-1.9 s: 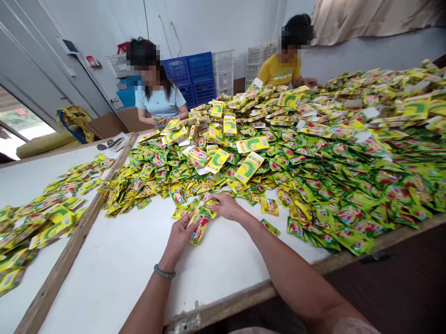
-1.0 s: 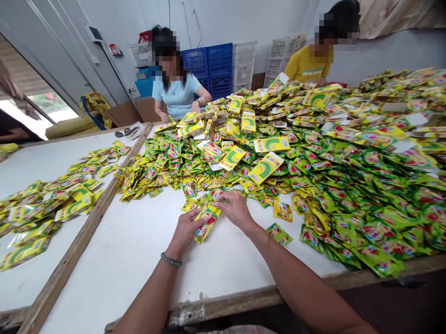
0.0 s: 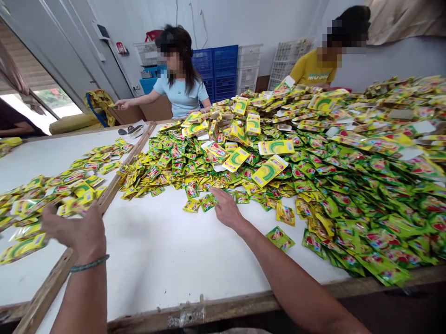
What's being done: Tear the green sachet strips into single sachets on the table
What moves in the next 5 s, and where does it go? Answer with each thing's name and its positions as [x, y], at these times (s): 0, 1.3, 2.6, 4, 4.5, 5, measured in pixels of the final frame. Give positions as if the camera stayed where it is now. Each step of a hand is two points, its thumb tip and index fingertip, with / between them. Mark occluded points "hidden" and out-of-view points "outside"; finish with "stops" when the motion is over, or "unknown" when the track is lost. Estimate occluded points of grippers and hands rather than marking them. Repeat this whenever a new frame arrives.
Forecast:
yellow printed carton: [75, 204] [43, 244] hidden hidden hidden hidden
yellow printed carton: hidden hidden [206, 190] [203, 220] [197, 220] [50, 228]
yellow printed carton: [270, 170] [270, 170] [270, 170] hidden hidden [222, 214]
small bunch of green and yellow sachets: [208, 201] [207, 212] [214, 205] [212, 209] hidden hidden
left hand: [109, 198]/[79, 198] [201, 210]/[196, 210] [214, 216]/[202, 194] [210, 220]/[210, 215] [199, 212]/[199, 215] unknown
right hand: [218, 205]/[208, 191] [208, 205]/[216, 206] [212, 201]/[211, 197] [213, 206]/[208, 198] [213, 202]/[214, 191] [220, 212]/[223, 202]

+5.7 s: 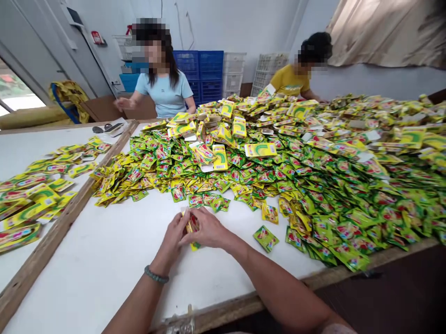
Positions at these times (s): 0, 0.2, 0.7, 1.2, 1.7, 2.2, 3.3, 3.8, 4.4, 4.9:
yellow printed carton: [190, 228] [188, 227] [186, 235] [188, 233] [191, 238] [187, 227] [188, 237] [190, 240] [187, 236] [184, 238]
yellow sachet: hidden hidden hidden hidden [227, 193] [218, 192] [204, 214] [200, 217] [193, 214] [191, 216]
left hand: [186, 209]/[190, 211] [178, 207]/[192, 211] [194, 226]/[187, 212] [196, 227]/[188, 219] [197, 236]/[191, 229] [193, 228]/[191, 217] [200, 236]/[198, 232] [199, 234]/[200, 237] [191, 218]/[195, 224] [193, 224]/[193, 225]
right hand: [187, 229]/[191, 208] [220, 191]/[222, 190] [230, 197]/[231, 186] [234, 194]/[231, 188] [225, 197]/[230, 190] [218, 190]/[219, 191] [201, 212]/[210, 216] [195, 216]/[199, 220] [214, 194]/[216, 191] [212, 200]/[215, 199]

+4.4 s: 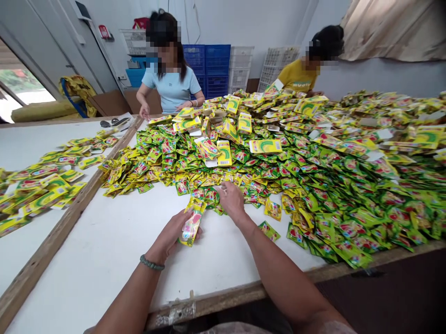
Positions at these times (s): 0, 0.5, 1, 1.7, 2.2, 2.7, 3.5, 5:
yellow printed carton: [190, 226] [188, 228] [191, 230] [191, 233] [191, 232] [187, 234] [191, 230] [173, 227]
dark green sachet: hidden [215, 198] [201, 208] [202, 212] [203, 212] [199, 212] [197, 212] hidden
left hand: [194, 210]/[198, 216] [196, 215]/[196, 217] [201, 226]/[200, 222] [202, 224]/[202, 223] [202, 229]/[203, 224] [199, 231]/[198, 227] [201, 224]/[199, 226] [177, 216]/[175, 216]
right hand: [217, 188]/[219, 186] [215, 194]/[218, 193] [201, 210]/[216, 209] [202, 211]/[210, 215] [201, 214]/[210, 215] [198, 217]/[197, 213] [196, 210]/[197, 210] [198, 207]/[194, 201]

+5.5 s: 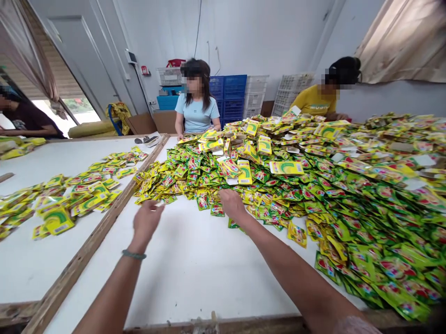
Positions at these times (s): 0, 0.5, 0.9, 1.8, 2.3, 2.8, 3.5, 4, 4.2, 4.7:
yellow printed carton: [228, 168] [228, 168] [228, 168] [234, 166] [190, 217] [212, 241] [209, 239] [213, 243] [212, 242] [209, 243]
yellow sachet: hidden [225, 213] [220, 224] [222, 220] [227, 222] [229, 226] [238, 211] [228, 228] [228, 227] [230, 219]
left hand: [173, 202]/[168, 206] [207, 208]/[202, 205] [214, 222]/[211, 219] [235, 176]/[230, 179] [188, 207]/[188, 205] [213, 231]/[196, 236] [214, 236]/[211, 230] [217, 236]/[216, 230] [216, 235]/[216, 228] [214, 232]/[215, 228]
right hand: [223, 198]/[219, 198] [227, 212]/[228, 208] [222, 220]/[223, 216] [226, 226]/[222, 219] [225, 226]/[225, 213] [227, 223]/[226, 216] [236, 207]/[232, 200] [226, 224]/[222, 215] [225, 221]/[223, 213] [226, 216]/[227, 210]

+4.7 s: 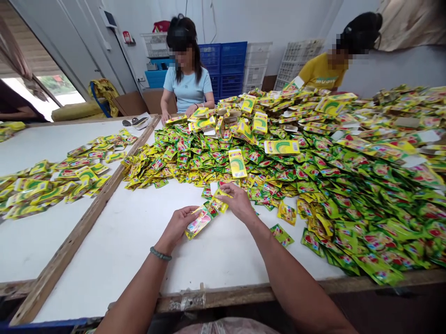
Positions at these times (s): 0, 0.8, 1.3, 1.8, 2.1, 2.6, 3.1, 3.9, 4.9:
yellow printed carton: [198, 223] [197, 220] [196, 221] [68, 205] [36, 214] stops
yellow printed carton: [228, 186] [228, 186] [228, 186] [216, 192] [193, 211] [190, 216] [192, 223] [186, 222] [192, 234]
yellow printed carton: [237, 163] [237, 163] [237, 163] [238, 184] [225, 196] [246, 183] stops
yellow sachet: [220, 199] [204, 207] hidden hidden hidden hidden hidden hidden hidden
yellow sachet: hidden hidden hidden hidden hidden [208, 191] [202, 200] [194, 205] hidden
dark green sachet: hidden hidden hidden hidden hidden hidden hidden [207, 198] [206, 217]
left hand: [202, 213]/[204, 209] [201, 211]/[201, 204] [202, 212]/[202, 208] [141, 191]/[135, 193] [196, 203]/[194, 203] [196, 211]/[191, 203] [200, 220]/[198, 211] [191, 209]/[190, 205] [202, 222]/[204, 215]
right hand: [215, 196]/[217, 191] [209, 202]/[206, 201] [201, 208]/[201, 192] [215, 199]/[220, 187] [199, 210]/[200, 197] [217, 187]/[213, 184] [204, 199]/[205, 194] [204, 207]/[202, 198] [205, 217]/[202, 211]

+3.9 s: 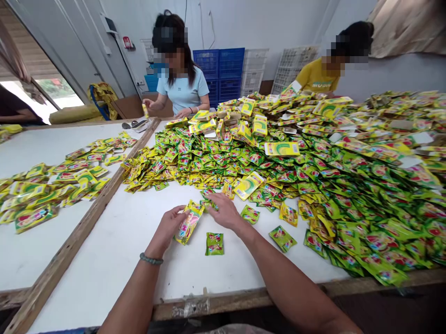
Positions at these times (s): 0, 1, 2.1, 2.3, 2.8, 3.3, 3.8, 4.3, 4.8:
yellow printed carton: [188, 225] [195, 237] [68, 220] [40, 217] [40, 217] [40, 217] [40, 217] [40, 217] hidden
yellow printed carton: [249, 185] [249, 185] [237, 190] [216, 195] [188, 210] [174, 200] [186, 215] [190, 220] [175, 213]
dark green sachet: [209, 200] [208, 219] hidden hidden hidden hidden hidden hidden hidden
yellow sachet: hidden hidden hidden hidden hidden [205, 198] [207, 196] [202, 206] [184, 197]
left hand: [194, 212]/[192, 207] [206, 225]/[206, 217] [112, 192]/[80, 182] [180, 196]/[176, 193] [190, 211]/[188, 200] [181, 203]/[181, 202] [190, 211]/[191, 207] [195, 214]/[198, 205] [179, 206]/[178, 197]
right hand: [207, 209]/[204, 200] [208, 220]/[205, 214] [239, 191]/[247, 178] [227, 193]/[228, 188] [197, 200]/[197, 201] [205, 192]/[208, 188] [210, 193]/[211, 190] [201, 203]/[201, 200] [196, 228]/[201, 218]

